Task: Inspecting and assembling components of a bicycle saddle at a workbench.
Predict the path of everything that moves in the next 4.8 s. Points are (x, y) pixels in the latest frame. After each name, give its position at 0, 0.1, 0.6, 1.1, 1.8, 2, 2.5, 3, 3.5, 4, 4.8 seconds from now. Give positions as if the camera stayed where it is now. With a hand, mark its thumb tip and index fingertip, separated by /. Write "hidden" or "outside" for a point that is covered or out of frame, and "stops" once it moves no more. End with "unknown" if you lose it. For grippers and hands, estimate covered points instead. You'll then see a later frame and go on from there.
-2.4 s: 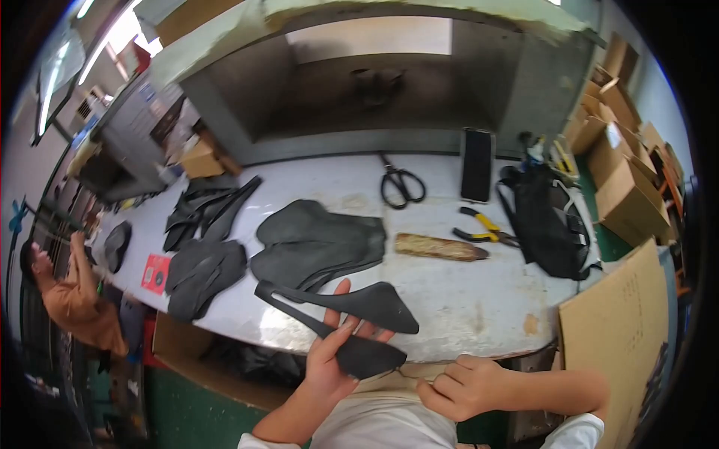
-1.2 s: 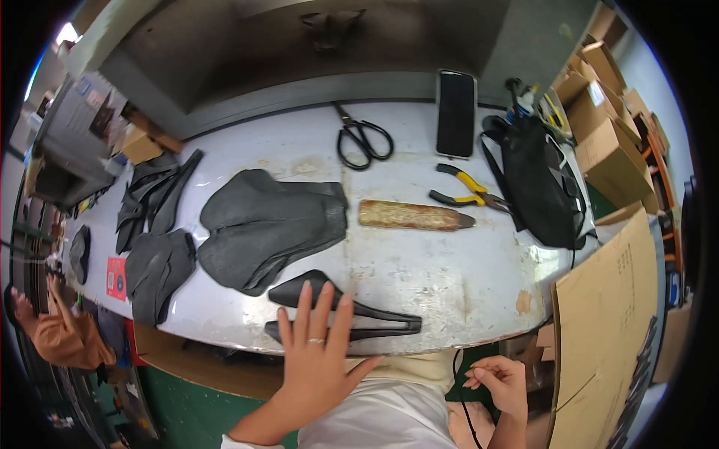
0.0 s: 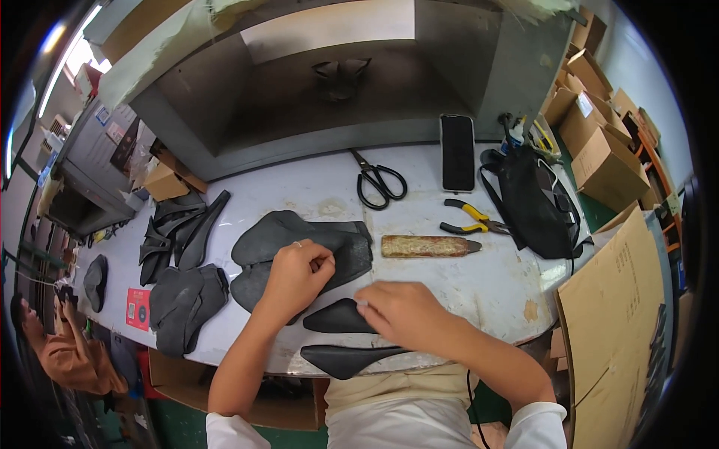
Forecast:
black forked saddle foam pad: (351, 338) (351, 338) (351, 338) (351, 338) (351, 338) (351, 338) (351, 338) (351, 338) hidden hidden (416, 379)
black leather saddle cover: (298, 245) (298, 245) (284, 247) (275, 265) (206, 377) (350, 417) (421, 386) (375, 347) (372, 331) (365, 325) (413, 365)
left hand: (331, 259)/(327, 257) (330, 259)/(328, 256) (326, 261)/(325, 257) (262, 245)/(265, 248) (190, 384)/(191, 379) (346, 426)/(348, 415) (382, 398)/(387, 348) (341, 403)/(318, 353) (338, 371)/(322, 320) (322, 349)/(293, 302) (346, 389)/(343, 376)
right hand: (366, 310)/(363, 298) (363, 281)/(361, 269) (344, 257)/(346, 266) (352, 259)/(358, 254) (345, 322)/(342, 297) (365, 421)/(362, 401) (525, 400)/(522, 406) (459, 358)/(467, 357) (441, 348)/(450, 349) (435, 345)/(446, 340) (493, 312)/(418, 329)

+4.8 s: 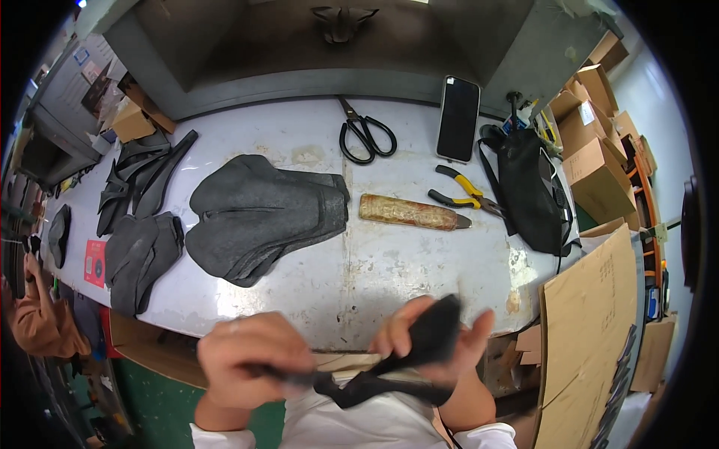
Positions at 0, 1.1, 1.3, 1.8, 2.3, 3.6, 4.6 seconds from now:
black forked saddle foam pad: (388, 370) (464, 382) (481, 368) (505, 360) (507, 391) (495, 361) (456, 335)
black leather saddle cover: (395, 370) (428, 393) (457, 383) (494, 390) (484, 408) (494, 377) (469, 347)
left hand: (306, 381)/(302, 366) (350, 370)/(357, 366) (358, 367)/(366, 362) (380, 379)/(388, 375) (380, 398)/(387, 389) (388, 409)/(412, 375) (382, 408)/(399, 376)
right hand: (482, 301)/(393, 311) (437, 336)/(438, 313) (445, 380)/(430, 367) (404, 386)/(414, 381) (399, 398)/(411, 395) (401, 404)/(405, 387) (426, 353)/(430, 334)

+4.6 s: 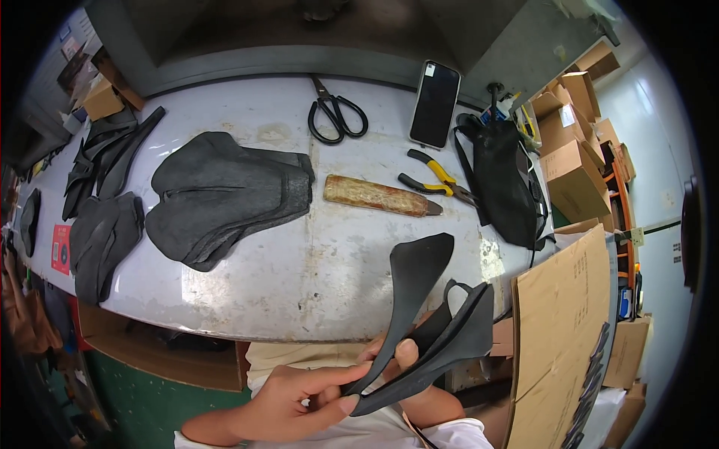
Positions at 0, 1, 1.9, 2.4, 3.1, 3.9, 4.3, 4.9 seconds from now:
black forked saddle foam pad: (427, 326) (390, 339) (375, 386) (367, 399) (359, 411) (359, 321) (364, 341) (361, 374)
black leather saddle cover: (440, 339) (413, 343) (386, 400) (365, 412) (360, 422) (373, 330) (370, 338) (382, 376)
left hand: (349, 402)/(366, 368) (358, 334)/(331, 278) (343, 377)/(352, 314) (349, 402)/(380, 350) (342, 405)/(365, 373) (351, 384)/(293, 278) (309, 365)/(293, 343) (309, 388)/(331, 331)
right hand: (394, 344)/(399, 324) (361, 364)/(367, 346) (387, 373)/(400, 358) (369, 394)/(375, 388) (376, 421)/(377, 373) (411, 369)/(396, 348) (401, 346)/(389, 344) (381, 354)/(367, 345)

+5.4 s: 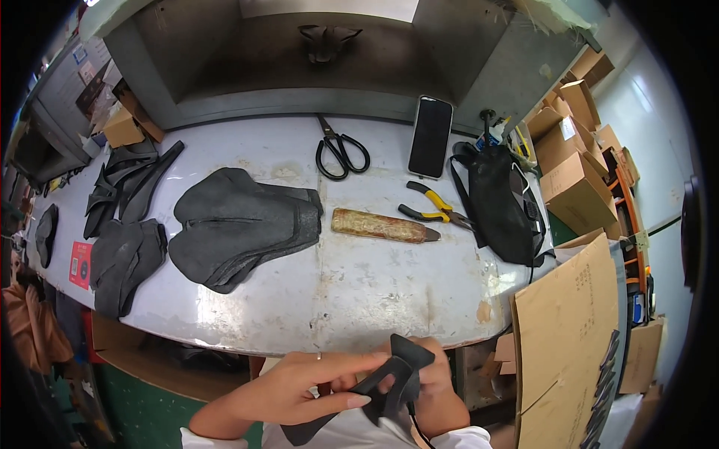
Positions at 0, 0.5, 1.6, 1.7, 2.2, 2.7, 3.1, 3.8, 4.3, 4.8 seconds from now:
black forked saddle foam pad: (368, 393) (361, 408) (387, 392) (378, 394) (387, 376) (386, 385) (391, 387) (380, 352) (375, 338) (337, 307)
black leather saddle cover: (388, 393) (370, 414) (390, 399) (383, 400) (389, 381) (387, 394) (392, 394) (380, 359) (383, 328) (340, 304)
left hand: (362, 401)/(382, 351) (368, 405)/(392, 370) (357, 407)/(381, 370) (356, 405)/(377, 364) (353, 394)/(365, 354) (351, 396)/(367, 362) (355, 409)/(370, 371) (346, 381)/(343, 333) (348, 373)/(318, 309) (322, 353)/(273, 302)
right hand: (400, 378)/(388, 377) (385, 378)/(383, 373) (399, 363)/(376, 368) (371, 394)/(375, 375) (366, 406)/(339, 376) (373, 396)/(353, 375) (365, 410)/(365, 388) (353, 406)/(347, 352) (374, 374)/(363, 397) (371, 378)/(368, 409)

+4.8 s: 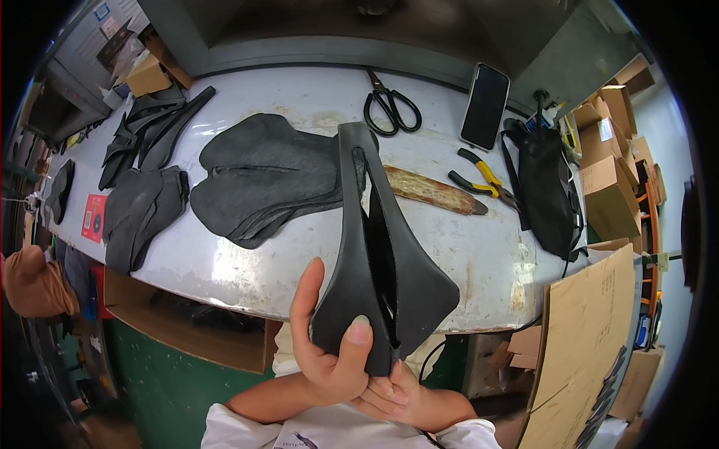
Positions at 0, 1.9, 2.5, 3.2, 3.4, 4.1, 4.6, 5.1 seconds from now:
black forked saddle foam pad: (380, 275) (248, 294) (273, 315) (292, 321) (305, 319) (308, 340) (298, 334) (338, 353)
black leather saddle cover: (383, 272) (255, 295) (285, 309) (295, 315) (319, 314) (309, 334) (300, 328) (341, 347)
left hand: (359, 327)/(307, 263) (263, 291)/(278, 272) (313, 305)/(324, 283) (324, 345)/(340, 273) (355, 371)/(353, 279) (359, 369)/(369, 327) (344, 383)/(356, 349) (362, 407)/(371, 378)
right hand: (404, 358)/(395, 391) (392, 387)/(417, 366) (396, 363)/(396, 343) (359, 379)/(381, 341) (372, 337)/(385, 337) (389, 327)/(384, 340) (366, 328)/(358, 342) (369, 345)/(368, 348)

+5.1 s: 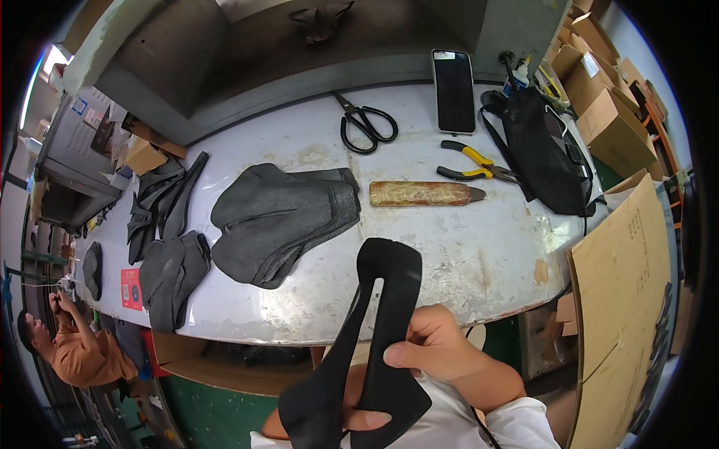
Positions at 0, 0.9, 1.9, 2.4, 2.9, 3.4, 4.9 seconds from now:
black forked saddle foam pad: (362, 365) (326, 368) (339, 380) (354, 377) (364, 394) (351, 365) (297, 299)
black leather saddle cover: (364, 359) (326, 365) (338, 378) (354, 375) (364, 390) (351, 362) (297, 296)
left hand: (393, 411)/(402, 383) (291, 320)/(349, 287) (302, 336)/(364, 318) (375, 356)/(381, 321) (370, 354)/(380, 331) (347, 328)/(370, 330) (338, 340)/(336, 300)
right hand: (384, 353)/(387, 356) (385, 352)/(377, 377) (368, 353)/(393, 353) (398, 328)/(403, 337) (375, 326)/(380, 341) (403, 371)/(400, 384) (406, 359)/(429, 327)

